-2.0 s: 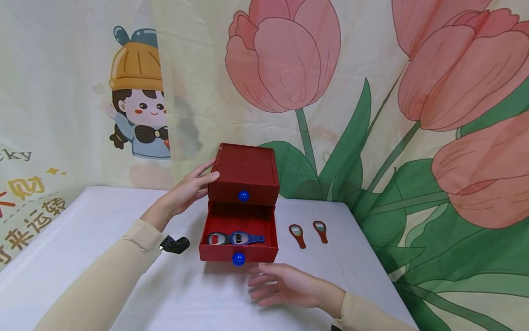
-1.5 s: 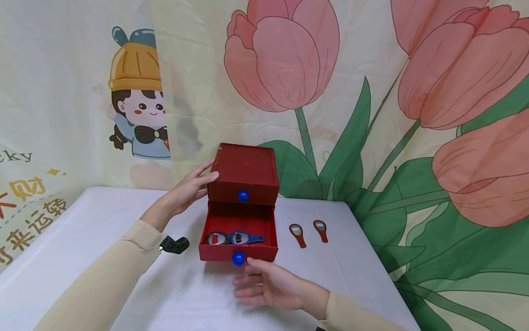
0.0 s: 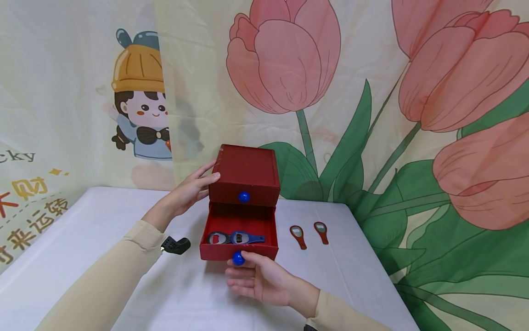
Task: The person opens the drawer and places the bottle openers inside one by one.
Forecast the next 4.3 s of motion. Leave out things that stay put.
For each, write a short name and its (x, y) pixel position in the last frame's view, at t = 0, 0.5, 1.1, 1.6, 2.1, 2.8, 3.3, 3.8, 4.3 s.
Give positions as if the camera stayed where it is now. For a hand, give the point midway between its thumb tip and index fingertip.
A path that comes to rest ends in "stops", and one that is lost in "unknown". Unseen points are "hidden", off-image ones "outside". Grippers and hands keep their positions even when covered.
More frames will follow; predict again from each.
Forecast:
red drawer with blue knob: (240, 238) (240, 233) (239, 230) (242, 225) (242, 219) (242, 214) stops
right hand: (233, 258) (233, 249) (231, 244) (235, 234) (236, 224) (237, 217) stops

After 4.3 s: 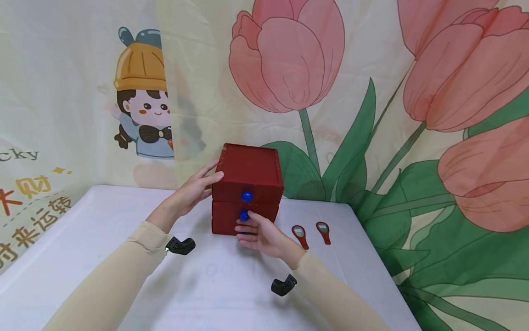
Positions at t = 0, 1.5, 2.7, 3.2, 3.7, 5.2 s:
red drawer with blue knob: (235, 229) (235, 229) (242, 228) (242, 227) (241, 229) (241, 240)
right hand: (240, 218) (246, 232) (237, 233) (237, 233) (237, 236) (235, 257)

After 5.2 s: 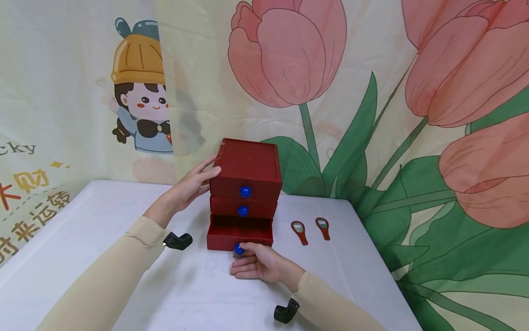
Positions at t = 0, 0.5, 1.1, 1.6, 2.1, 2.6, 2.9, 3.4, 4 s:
right hand: (234, 252) (234, 261) (233, 267) (232, 270) (237, 273) (266, 266) (284, 255) (301, 232) (298, 228)

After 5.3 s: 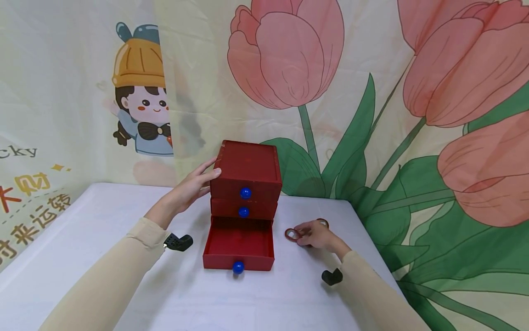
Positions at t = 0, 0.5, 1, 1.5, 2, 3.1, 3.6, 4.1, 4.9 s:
red bottle opener: (297, 235) (286, 230) (268, 233) (248, 236) (232, 242) (227, 249) stops
right hand: (294, 237) (284, 233) (265, 235) (245, 237) (229, 243) (225, 242) (250, 237) (291, 225) (322, 217)

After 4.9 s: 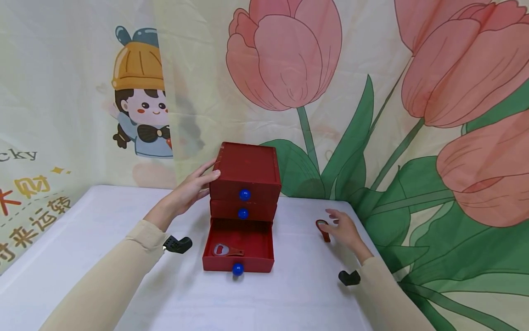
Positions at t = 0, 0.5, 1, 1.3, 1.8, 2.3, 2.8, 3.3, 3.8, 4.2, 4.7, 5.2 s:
red bottle opener: (323, 230) (323, 229) (321, 228) (321, 229) (319, 231) (318, 233) (307, 228) (290, 227) (278, 230) (267, 234) (255, 239) (249, 240)
right hand: (322, 219) (321, 225) (318, 227) (320, 232) (319, 234) (318, 236) (304, 232) (288, 231) (275, 233) (265, 236) (252, 240) (245, 242)

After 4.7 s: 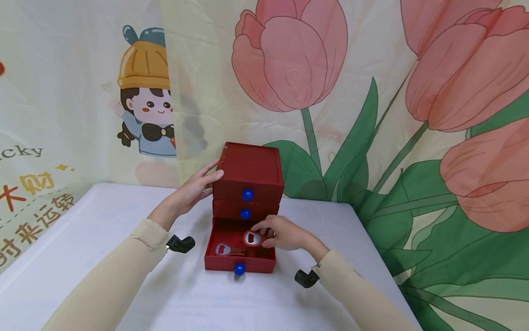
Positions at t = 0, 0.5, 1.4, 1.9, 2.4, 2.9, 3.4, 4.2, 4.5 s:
red bottle opener: (258, 239) (252, 241) (248, 245) (247, 250) stops
right hand: (255, 240) (248, 242) (244, 244) (251, 238) (278, 237) (287, 252) (281, 262) (271, 273) (266, 278)

